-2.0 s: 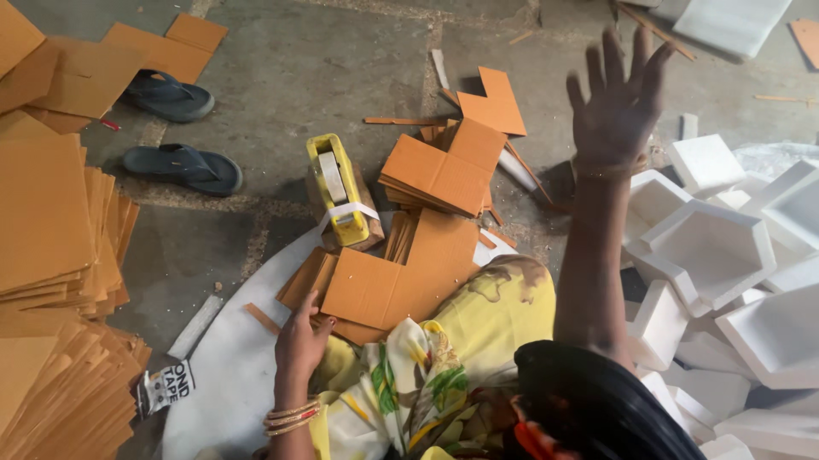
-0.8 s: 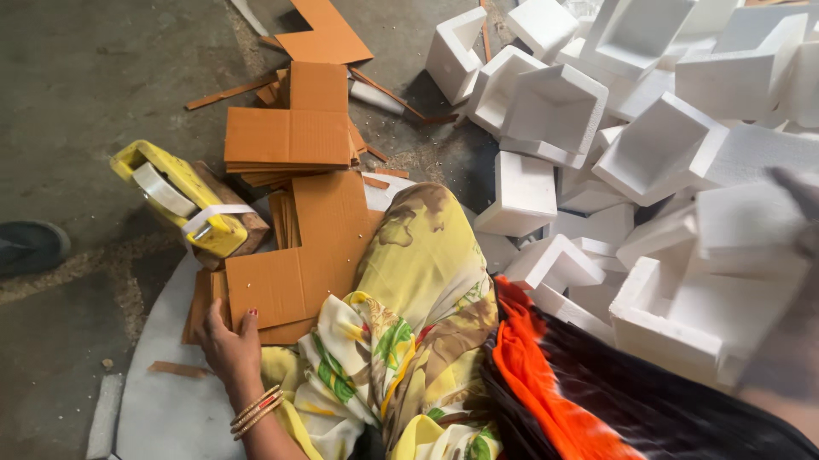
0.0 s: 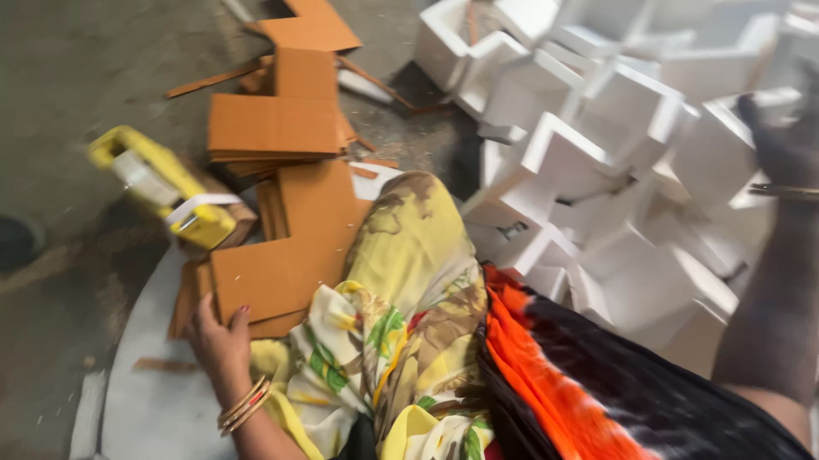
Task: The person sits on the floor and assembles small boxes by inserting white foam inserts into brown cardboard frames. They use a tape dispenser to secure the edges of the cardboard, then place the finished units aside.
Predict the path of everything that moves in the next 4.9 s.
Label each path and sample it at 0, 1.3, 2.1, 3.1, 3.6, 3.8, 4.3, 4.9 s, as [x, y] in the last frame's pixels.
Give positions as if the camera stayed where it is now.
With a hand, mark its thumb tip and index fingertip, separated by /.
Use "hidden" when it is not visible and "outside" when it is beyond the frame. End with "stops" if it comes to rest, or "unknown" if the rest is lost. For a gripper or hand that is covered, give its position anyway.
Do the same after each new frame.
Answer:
L-shaped brown cardboard sheet: [297, 256] [291, 264] [299, 270] [309, 307] [310, 310] [307, 307] [302, 280] [310, 253]
cardboard-lined foam corner unit: hidden hidden hidden outside outside [440, 14] [403, 93] hidden
left hand: [246, 309]/[207, 295] [242, 318]/[203, 302] [234, 317]/[199, 306] [188, 312]/[178, 314] [191, 314]/[178, 315] [195, 307]/[180, 310] [209, 289]/[189, 292] [240, 277]/[200, 270]
right hand: [716, 114]/[761, 82] [728, 223]/[710, 219] [584, 82]/[592, 57] [459, 7]/outside [453, 0]/outside unknown

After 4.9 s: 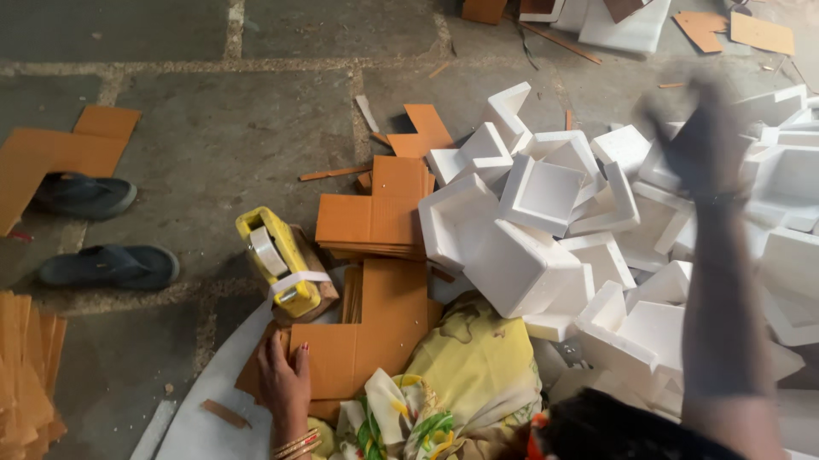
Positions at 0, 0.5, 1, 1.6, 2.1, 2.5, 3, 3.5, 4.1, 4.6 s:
white foam corner insert: [520, 268] [514, 271] [516, 266] [491, 287] [391, 281] [363, 348] [346, 349] [343, 368] [331, 382] [325, 380]
L-shaped brown cardboard sheet: [374, 339] [380, 333] [364, 349] [349, 362] [345, 362] [309, 376] [352, 301] [354, 307] [324, 341] [322, 332]
left hand: [306, 347]/[276, 331] [325, 353]/[294, 337] [293, 365]/[273, 366] [287, 388]/[281, 380] [269, 383]/[263, 370] [266, 371]/[259, 367] [325, 362]/[306, 344] [313, 380]/[298, 347] [311, 388]/[297, 359] [326, 367]/[297, 340]
right hand: [653, 124]/[690, 103] [527, 269]/[550, 237] [553, 240]/[555, 223] [539, 261]/[543, 234] [416, 346]/[424, 298] [334, 427]/[341, 341] [322, 417]/[328, 345] [375, 297]/[372, 273] [339, 366]/[342, 334] [330, 370]/[316, 331]

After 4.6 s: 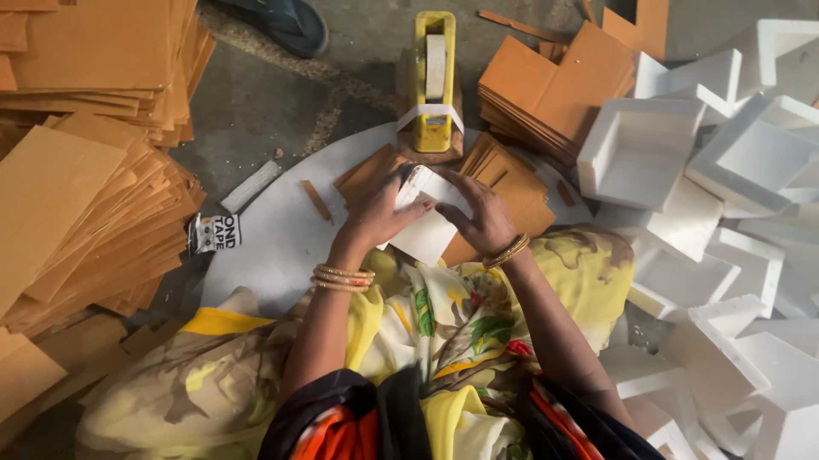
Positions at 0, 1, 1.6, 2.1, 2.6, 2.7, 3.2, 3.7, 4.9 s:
white foam corner insert: [425, 215] [479, 238] [468, 238] [468, 237] [451, 227] [440, 224] [443, 217] stops
L-shaped brown cardboard sheet: [442, 172] [406, 206] [408, 205] [425, 194] [456, 162] [462, 157] [459, 159] [434, 171] hidden
L-shaped brown cardboard sheet: [559, 87] [559, 87] [559, 87] [559, 87] [559, 87] [559, 87] [559, 87] [559, 87] [570, 55]
left hand: [426, 206]/[408, 170] [379, 215]/[392, 189] [386, 201]/[402, 189] [382, 201]/[395, 200] [415, 210]/[406, 215] [431, 209]/[420, 195] [425, 217]/[413, 177] [422, 223]/[405, 167] [441, 210]/[430, 175]
right hand: [436, 207]/[442, 167] [515, 237]/[525, 200] [500, 229]/[529, 180] [509, 228]/[513, 188] [478, 214]/[478, 175] [460, 210]/[463, 170] [468, 177]/[479, 138] [454, 209]/[463, 182] [511, 98]/[565, 31]

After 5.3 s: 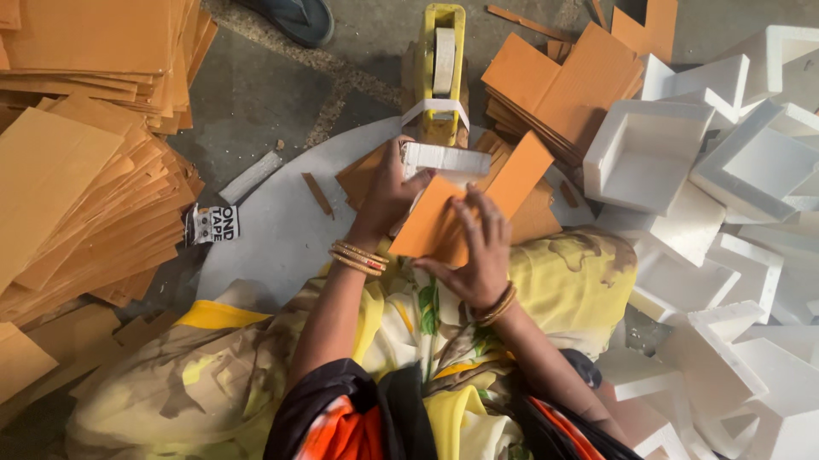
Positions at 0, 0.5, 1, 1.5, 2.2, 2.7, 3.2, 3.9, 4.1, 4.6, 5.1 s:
white foam corner insert: [443, 164] [430, 158] [432, 160] [418, 166] [425, 157] [429, 161] [427, 172] [424, 173] [427, 175] [434, 204] [437, 230]
L-shaped brown cardboard sheet: hidden hidden hidden hidden hidden hidden hidden hidden hidden [437, 183] [443, 201]
L-shaped brown cardboard sheet: [471, 208] [448, 197] [448, 193] [438, 207] [441, 202] [438, 205] [438, 213] [438, 213] [437, 214] [437, 235] [438, 254]
left hand: [434, 173]/[415, 145] [427, 167]/[413, 146] [435, 170]/[408, 141] [419, 176]/[397, 154] [427, 168]/[400, 142] [426, 176]/[405, 146] [422, 185]/[403, 153] [421, 185]/[401, 152] [420, 187]/[406, 154] [417, 215]/[410, 178] [408, 231]/[404, 193]
right hand: [415, 262]/[455, 197] [419, 246]/[424, 194] [413, 240]/[421, 185] [448, 192]/[440, 176] [455, 166]/[454, 169] [447, 174]/[446, 186] [467, 179]/[475, 175] [449, 134]/[461, 98] [452, 141]/[462, 101] [454, 174]/[460, 123] [463, 170]/[455, 162]

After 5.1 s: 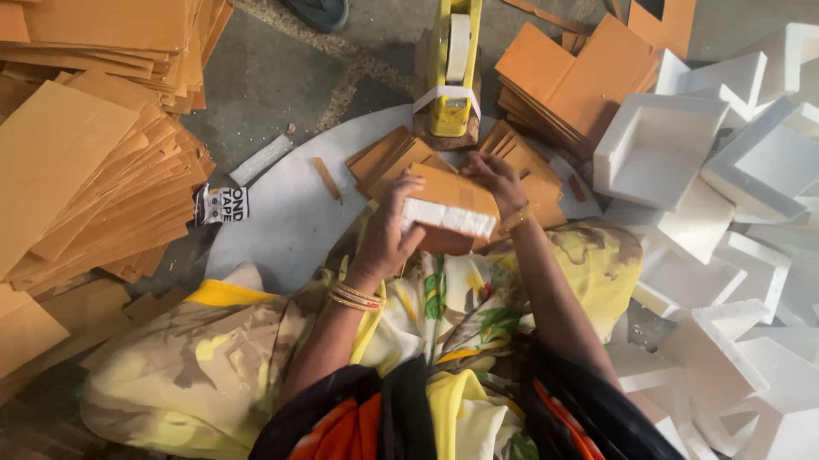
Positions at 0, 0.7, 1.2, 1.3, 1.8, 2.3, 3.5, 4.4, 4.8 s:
white foam corner insert: [445, 217] [431, 165] [444, 163] [445, 164] [450, 151] [451, 153] [446, 158] [450, 237] [433, 171]
L-shaped brown cardboard sheet: [452, 189] [441, 141] hidden hidden hidden hidden hidden [453, 204] [408, 157]
L-shaped brown cardboard sheet: [445, 241] [451, 204] [447, 205] [447, 205] [449, 200] [450, 202] [450, 201] [449, 253] [441, 201]
left hand: [416, 217]/[414, 180] [438, 204]/[406, 149] [437, 173]/[433, 141] [438, 173]/[433, 141] [441, 158]/[433, 131] [444, 160]/[434, 131] [442, 167]/[439, 136] [432, 234]/[437, 208] [400, 195]/[377, 172]
right hand: [472, 160]/[464, 152] [462, 179]/[467, 151] [474, 141]/[467, 121] [486, 94]/[477, 91] [468, 168]/[467, 168] [457, 168]/[465, 172] [464, 129]/[476, 91] [464, 172]/[471, 149] [475, 187]/[478, 171]

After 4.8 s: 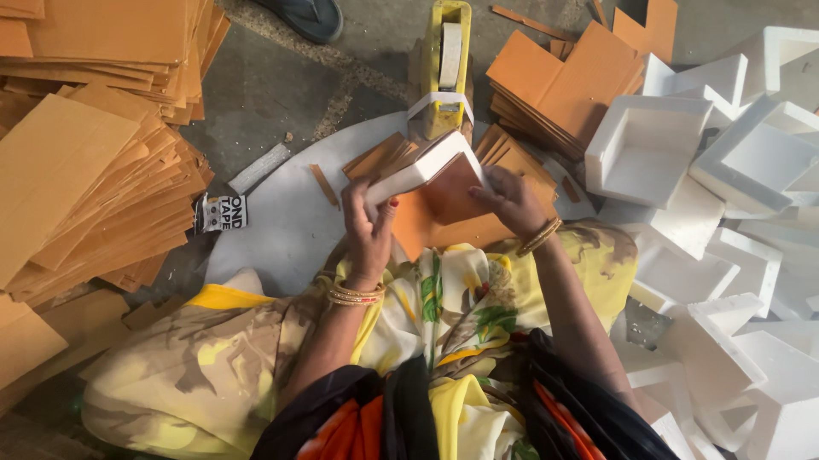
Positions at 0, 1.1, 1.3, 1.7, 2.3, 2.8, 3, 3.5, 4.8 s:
white foam corner insert: [429, 175] [438, 163] [439, 164] [436, 163] [439, 151] [442, 155] [442, 158] [440, 160] [441, 231]
L-shaped brown cardboard sheet: [404, 162] hidden hidden hidden hidden hidden hidden hidden [444, 198]
L-shaped brown cardboard sheet: [438, 204] [438, 206] [439, 206] [436, 204] [436, 196] [442, 202] [441, 206] [440, 203] [443, 246]
left hand: [398, 199]/[374, 177] [431, 171]/[420, 140] [434, 172]/[422, 139] [432, 171]/[419, 143] [434, 157]/[418, 137] [434, 158]/[427, 135] [432, 164]/[429, 138] [432, 172]/[429, 143] [421, 234]/[432, 207]
right hand: [470, 190]/[473, 174] [449, 180]/[457, 150] [453, 174]/[458, 141] [479, 112]/[471, 106] [456, 179]/[454, 180] [448, 172]/[468, 173] [459, 175]/[480, 152] [453, 127]/[465, 95] [461, 173]/[470, 137]

